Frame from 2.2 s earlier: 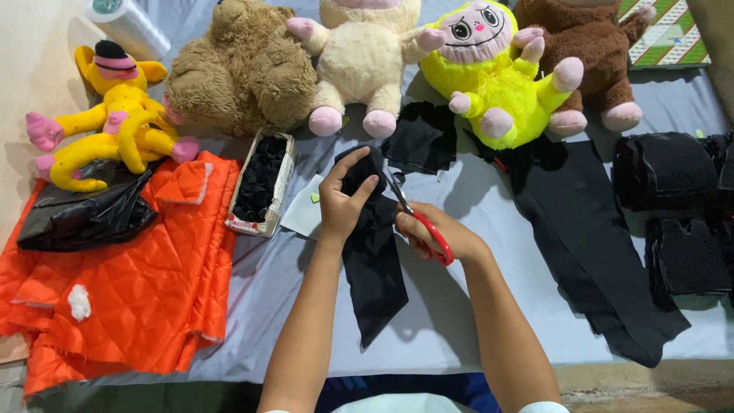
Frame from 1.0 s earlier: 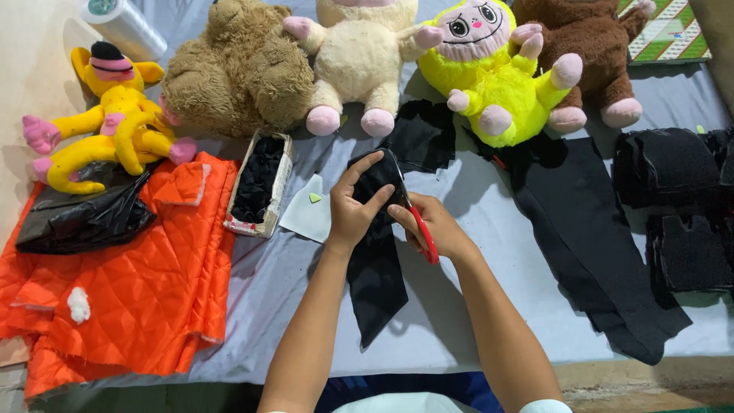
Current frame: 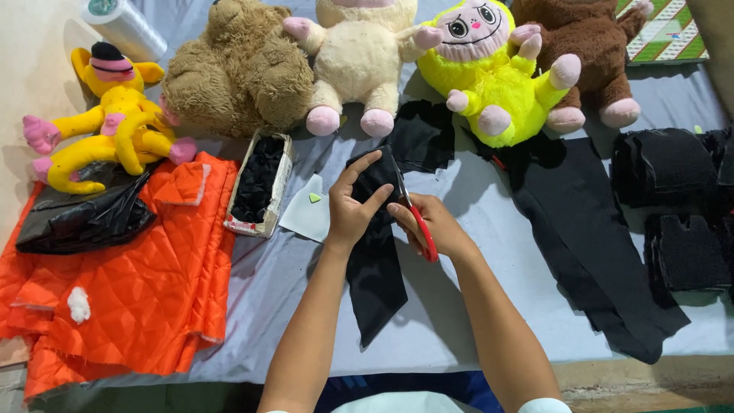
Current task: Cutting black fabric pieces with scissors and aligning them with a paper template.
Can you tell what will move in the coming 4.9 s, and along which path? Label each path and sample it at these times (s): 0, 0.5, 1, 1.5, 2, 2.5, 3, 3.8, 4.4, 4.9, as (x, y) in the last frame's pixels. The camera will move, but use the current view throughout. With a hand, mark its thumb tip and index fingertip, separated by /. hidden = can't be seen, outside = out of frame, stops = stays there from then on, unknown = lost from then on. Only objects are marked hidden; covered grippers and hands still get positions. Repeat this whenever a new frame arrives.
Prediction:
red-handled scissors: (413, 211) (442, 188) (435, 196) (433, 198) (413, 221) (414, 214) (413, 215) (413, 213) (419, 202) (517, 181)
small black fabric piece: (377, 179) (401, 197) (401, 206) (378, 195) (374, 193) (377, 192) (378, 194) (379, 194) (384, 191) (482, 182)
left hand: (390, 185)/(376, 153) (416, 203)/(410, 166) (409, 201)/(403, 199) (378, 176)/(370, 166) (373, 173)/(363, 157) (382, 178)/(373, 154) (380, 179)/(368, 151) (382, 179)/(370, 150) (379, 180)/(367, 150) (391, 185)/(392, 166)
right hand: (390, 208)/(400, 226) (416, 180)/(417, 179) (408, 198)/(408, 194) (412, 194)/(409, 204) (385, 223)/(397, 235) (392, 215)/(397, 224) (387, 215)/(401, 223) (387, 211)/(402, 226) (394, 197)/(401, 206) (484, 191)/(489, 182)

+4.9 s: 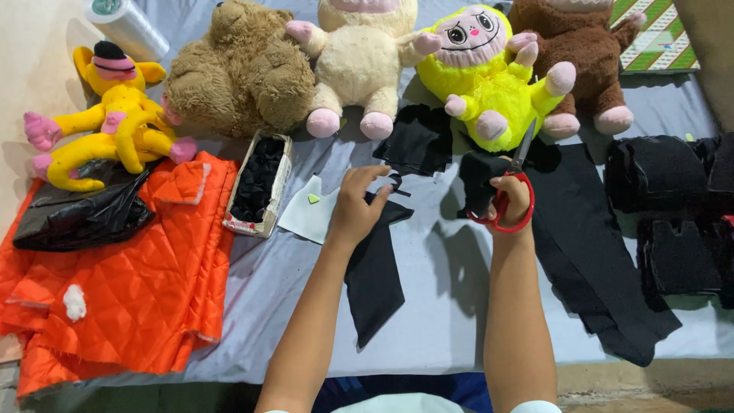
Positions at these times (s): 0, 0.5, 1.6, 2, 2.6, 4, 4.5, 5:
red-handled scissors: (513, 184) (469, 184) (470, 183) (445, 199) (419, 185) (446, 184) stops
small black fabric piece: (478, 184) (443, 190) (441, 191) (417, 209) (393, 182) (398, 190) (404, 196) (399, 203)
tiny black fabric cuttings: (397, 185) (394, 188) (262, 160) hidden hidden hidden hidden hidden
left hand: (389, 185)/(390, 167) (385, 186)/(395, 186) (263, 160)/(267, 154) (388, 193)/(380, 176) (382, 162)/(383, 177) (372, 181)/(390, 158) (402, 198)/(405, 191) (390, 200)/(396, 185)
right hand: (481, 193)/(486, 184) (445, 185)/(445, 180) (444, 184)/(446, 178) (426, 212)/(420, 205) (395, 191)/(398, 189) (420, 189)/(417, 174) (414, 190)/(416, 170) (415, 183)/(419, 168)

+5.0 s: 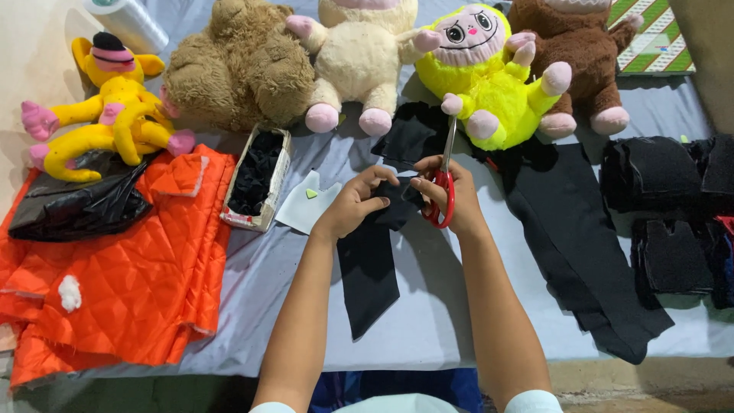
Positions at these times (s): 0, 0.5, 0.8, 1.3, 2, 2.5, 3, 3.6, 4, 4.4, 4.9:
red-handled scissors: (443, 179) (443, 179) (440, 181) (423, 196) (438, 182) (432, 179) (438, 180) (433, 190) (418, 216) (413, 215) (411, 214)
small black fabric piece: (397, 200) (400, 193) (398, 191) (391, 203) (397, 175) (389, 175) (399, 178) (377, 171) (364, 162) stops
left hand: (388, 196)/(395, 181) (396, 195)/(401, 188) (394, 197)/(402, 192) (394, 207)/(398, 182) (392, 187)/(386, 154) (367, 168)/(373, 147) (382, 172)/(394, 156) (365, 166)/(374, 155) (365, 167)/(360, 142) (366, 171)/(357, 139) (373, 174)/(364, 137)
right hand: (413, 180)/(417, 165) (416, 180)/(419, 168) (412, 184)/(416, 173) (398, 207)/(399, 201) (414, 172)/(422, 169) (406, 173)/(411, 174) (411, 172)/(417, 172) (408, 188)/(413, 199) (394, 224)/(405, 234) (390, 226)/(403, 237) (384, 223)/(398, 232)

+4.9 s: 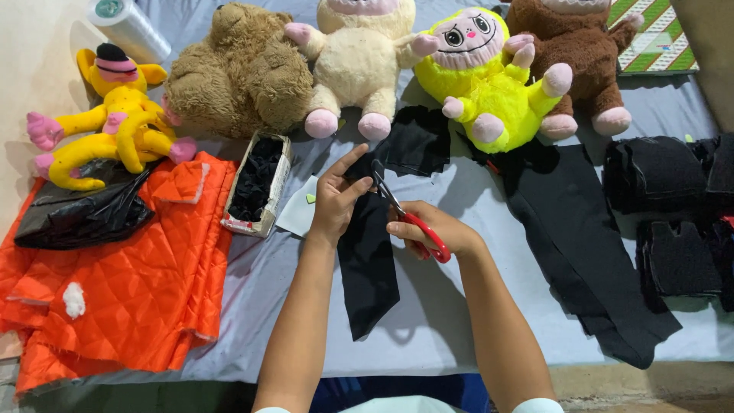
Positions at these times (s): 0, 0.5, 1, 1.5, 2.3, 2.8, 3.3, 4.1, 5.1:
right hand: (383, 229)/(397, 237) (378, 223)/(391, 229) (379, 221)/(393, 230) (376, 222)/(393, 232) (377, 220)/(394, 232) (377, 215)/(391, 230) (380, 212)/(387, 233) (380, 209)/(391, 226) (386, 220)/(385, 227)

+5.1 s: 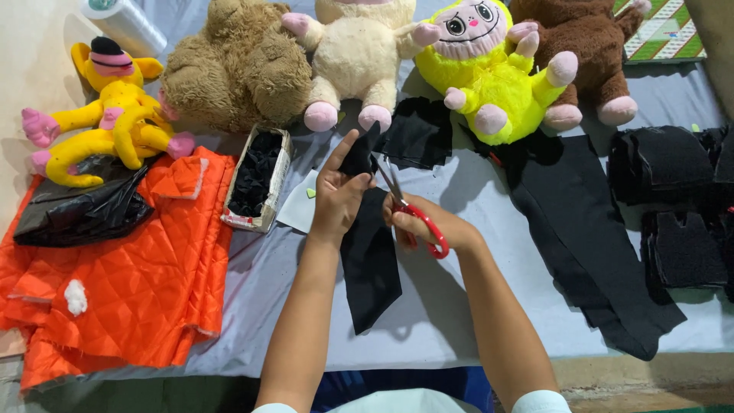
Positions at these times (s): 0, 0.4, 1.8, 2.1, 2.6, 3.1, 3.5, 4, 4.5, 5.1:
red-handled scissors: (409, 211) (431, 182) (430, 183) (429, 183) (442, 181) (437, 213) (425, 211) (412, 207) stops
small black fabric piece: (361, 153) (388, 178) (403, 172) (394, 172) (395, 167) (385, 169) (382, 167) (373, 164) (370, 163) (366, 160)
left hand: (370, 176)/(354, 133) (369, 197)/(381, 155) (399, 176)/(402, 194) (396, 167)/(394, 171) (386, 169)/(380, 146) (384, 172)/(377, 145) (384, 171)/(372, 141) (377, 166)/(360, 139) (377, 165)/(357, 135) (373, 165)/(353, 135)
right hand: (388, 213)/(387, 220) (407, 177)/(406, 165) (415, 164)/(409, 173) (407, 172)/(411, 174) (425, 165)/(417, 188) (415, 219)/(427, 236) (403, 217)/(413, 235) (391, 208)/(399, 228) (387, 200)/(394, 222) (386, 207)/(396, 226)

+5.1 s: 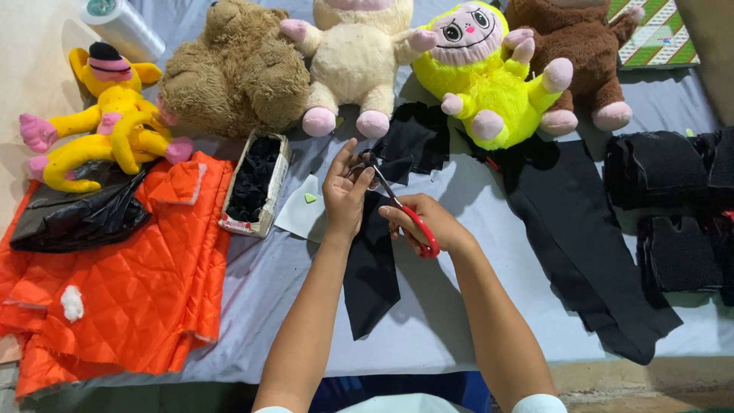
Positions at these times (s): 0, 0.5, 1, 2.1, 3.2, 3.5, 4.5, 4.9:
red-handled scissors: (405, 210) (414, 205) (458, 178) (438, 188) (448, 199) (433, 217) (421, 215) (423, 216)
small black fabric piece: (365, 165) (365, 168) (415, 168) (401, 190) (388, 188) (372, 173) (387, 186) (385, 186)
left hand: (371, 169)/(351, 140) (362, 171)/(353, 143) (389, 183)/(385, 162) (403, 198)/(405, 184) (390, 185)/(383, 157) (379, 179)/(370, 147) (393, 193)/(388, 156) (391, 196)/(387, 157)
right hand: (385, 212)/(394, 231) (400, 178)/(387, 203) (442, 165)/(445, 157) (413, 194)/(413, 181) (421, 202)/(426, 213) (411, 231)/(418, 234) (395, 224)/(412, 234) (397, 226)/(414, 237)

